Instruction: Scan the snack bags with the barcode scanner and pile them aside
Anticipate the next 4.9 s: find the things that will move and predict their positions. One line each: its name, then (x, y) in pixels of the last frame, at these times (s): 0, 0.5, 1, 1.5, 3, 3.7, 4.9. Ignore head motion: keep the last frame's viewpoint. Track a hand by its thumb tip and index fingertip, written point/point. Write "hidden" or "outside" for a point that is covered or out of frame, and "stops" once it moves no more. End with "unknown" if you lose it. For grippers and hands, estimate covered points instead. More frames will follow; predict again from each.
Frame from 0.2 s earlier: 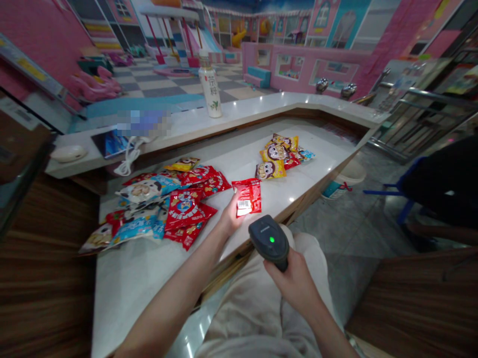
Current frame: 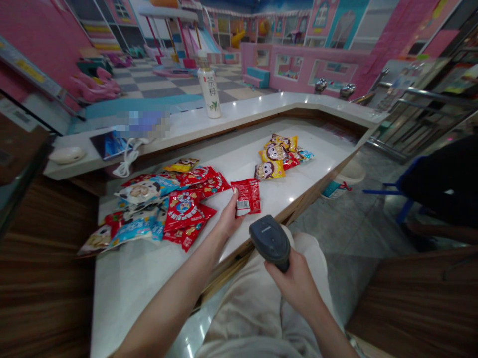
black barcode scanner: (270, 242) (291, 236) (294, 232) (290, 237) (278, 242) (295, 237) (285, 245)
red snack bag: (246, 197) (270, 151) (255, 152) stops
red snack bag: (195, 177) (195, 177) (195, 177) (202, 175) (249, 194) (276, 156) (276, 156)
red snack bag: (214, 184) (214, 184) (214, 184) (214, 184) (214, 184) (214, 184) (245, 187)
left hand: (239, 189)/(248, 190) (275, 160)/(267, 144) (286, 165)/(276, 150) (219, 182)/(208, 166) (238, 186)/(249, 188) (278, 170)/(275, 153) (235, 183)/(246, 184)
right hand: (269, 261)/(265, 253) (289, 253)/(285, 248) (290, 248)/(287, 245) (287, 254)/(283, 251) (278, 260)/(274, 255) (291, 252)/(287, 247) (283, 264)/(280, 260)

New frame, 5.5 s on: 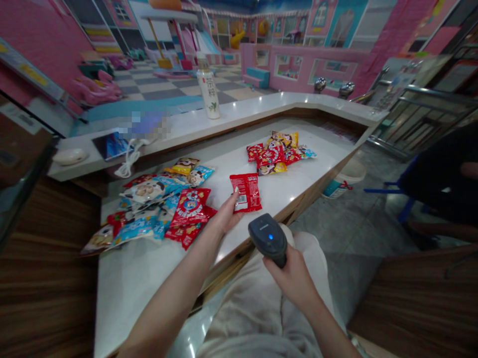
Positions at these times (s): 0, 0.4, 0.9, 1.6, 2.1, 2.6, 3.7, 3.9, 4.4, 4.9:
black barcode scanner: (268, 239) (270, 239) (283, 240) (294, 235) (287, 240) (285, 242) (273, 240) (277, 240) (288, 236) (288, 231)
red snack bag: (246, 193) (246, 193) (251, 174) (271, 147) stops
light blue snack bag: (199, 176) (199, 176) (199, 176) (199, 176) (206, 171) (243, 177) (250, 193) (249, 192) (257, 134) (264, 139)
left hand: (239, 189)/(250, 190) (238, 187)/(249, 187) (250, 174)/(251, 172) (279, 162)/(268, 143) (205, 175)/(204, 172) (232, 173)/(238, 173) (243, 191)/(246, 188) (241, 190)/(245, 188) (256, 150)/(246, 137) (277, 164)/(263, 145)
right hand: (267, 257)/(263, 248) (269, 257)/(265, 251) (282, 259)/(278, 255) (290, 251)/(285, 246) (284, 259)/(280, 256) (284, 261)/(278, 255) (273, 259)/(268, 249) (276, 257)/(272, 250) (287, 253)/(282, 247) (285, 246)/(281, 242)

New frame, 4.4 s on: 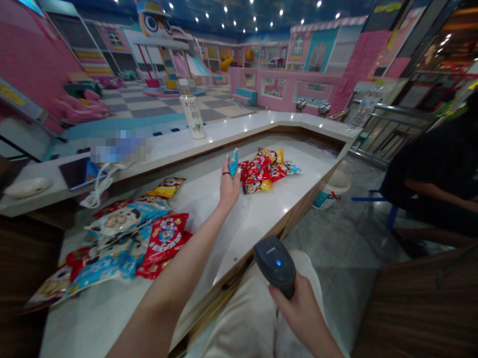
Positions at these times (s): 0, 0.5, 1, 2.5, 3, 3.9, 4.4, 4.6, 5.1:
black barcode scanner: (276, 265) (275, 258) (265, 260) (270, 257) (278, 259) (275, 269) (280, 271) (276, 269) (267, 266)
light blue snack bag: (234, 163) (245, 163) (230, 177) (230, 177) (230, 177) hidden hidden hidden hidden
yellow snack bag: (167, 188) (167, 188) (172, 182) (233, 225) (232, 169) (227, 183) stops
red snack bag: (166, 236) (166, 236) (166, 236) (166, 236) (166, 236) (179, 231) (191, 222) (213, 220) (230, 223)
left hand: (241, 171)/(231, 158) (264, 182)/(249, 164) (183, 188)/(173, 180) (236, 223)/(236, 214) (238, 174)/(229, 160) (197, 234)/(181, 214) (193, 227)/(192, 210) (204, 218)/(211, 208) (224, 222)/(228, 215)
right hand: (274, 286)/(269, 279) (273, 277)/(269, 272) (262, 279)/(259, 277) (266, 277)/(263, 272) (275, 279)/(272, 276) (270, 292)/(268, 287) (275, 293)/(272, 288) (272, 292)/(269, 286) (264, 289)/(260, 282)

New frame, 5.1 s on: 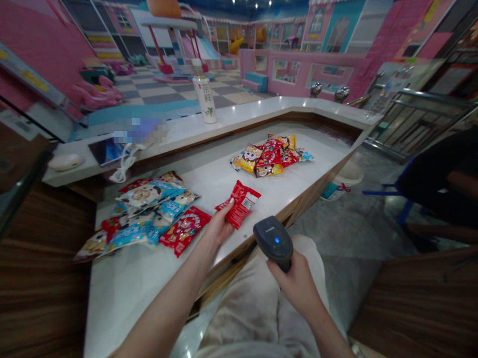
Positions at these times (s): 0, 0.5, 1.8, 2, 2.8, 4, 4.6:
black barcode scanner: (274, 242) (273, 242) (283, 236) (279, 240) (269, 239) (261, 243) (285, 236)
red snack bag: (240, 204) (240, 204) (259, 159) stops
light blue snack bag: (148, 195) (148, 195) (148, 195) (148, 195) (217, 192) (235, 200) (266, 157)
left hand: (234, 202)/(238, 196) (233, 202)/(239, 197) (266, 181)/(257, 158) (223, 189)/(216, 169) (210, 184)/(214, 186) (232, 200)/(230, 194) (270, 162)/(267, 148)
right hand: (271, 260)/(268, 254) (270, 260)/(267, 256) (280, 252)/(277, 250) (275, 256)/(271, 253) (268, 256)/(265, 252) (259, 261)/(255, 251) (282, 253)/(278, 250)

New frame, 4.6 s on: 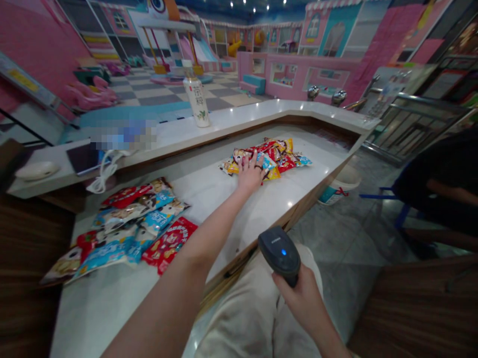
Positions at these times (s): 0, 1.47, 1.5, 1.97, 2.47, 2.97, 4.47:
black barcode scanner: (280, 254) (263, 267) (262, 266) (246, 273) (245, 272) (271, 263) (258, 276)
light blue snack bag: (261, 164) (263, 188) stops
red snack bag: (170, 244) (210, 219) (213, 220) (221, 223) (221, 222) (229, 200) (259, 165)
light blue snack bag: (164, 216) (164, 216) (164, 216) (164, 216) (164, 216) (164, 216) (177, 217)
left hand: (266, 169)/(263, 154) (201, 213)/(210, 211) (204, 212)/(214, 211) (219, 217)/(223, 215) (217, 215)/(223, 216) (227, 193)/(230, 192) (182, 223)/(183, 212)
right hand: (277, 274)/(273, 270) (259, 291)/(256, 287) (258, 291)/(256, 286) (243, 298)/(239, 283) (245, 297)/(239, 285) (267, 284)/(264, 279) (252, 301)/(250, 295)

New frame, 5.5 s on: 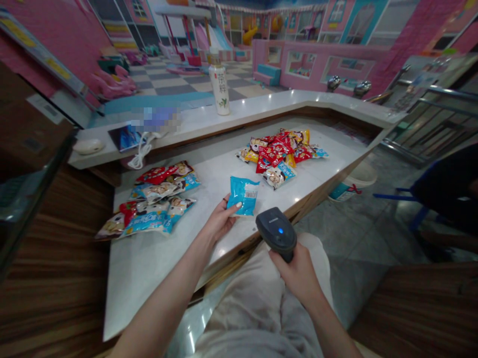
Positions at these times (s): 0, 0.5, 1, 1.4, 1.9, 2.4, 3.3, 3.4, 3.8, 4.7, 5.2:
black barcode scanner: (277, 233) (278, 233) (290, 233) (290, 231) (272, 243) (274, 247) (266, 244) (266, 244) (277, 245) (291, 239) (276, 247)
light blue snack bag: (243, 196) (243, 196) (265, 139) (269, 142) (269, 142) (269, 142) (269, 142) (269, 142) (269, 142) hidden hidden
light blue snack bag: (146, 223) (146, 223) (146, 223) (146, 223) (144, 224) (141, 225) (232, 204) (232, 204) (231, 200) (273, 145) (273, 145)
left hand: (242, 205)/(240, 194) (242, 204)/(240, 194) (264, 149)/(262, 134) (276, 156)/(270, 138) (180, 225)/(170, 199) (152, 226)/(155, 207) (220, 198)/(226, 199) (221, 198)/(227, 198) (224, 192)/(227, 192) (281, 167)/(280, 147) (178, 200)/(165, 183)
right hand: (273, 250)/(270, 244) (274, 251)/(271, 248) (286, 247)/(283, 246) (286, 247)/(282, 245) (268, 263)/(266, 259) (269, 266)/(267, 263) (265, 264)/(260, 255) (264, 264)/(259, 256) (275, 263)/(271, 259) (287, 255)/(284, 253) (272, 266)/(270, 265)

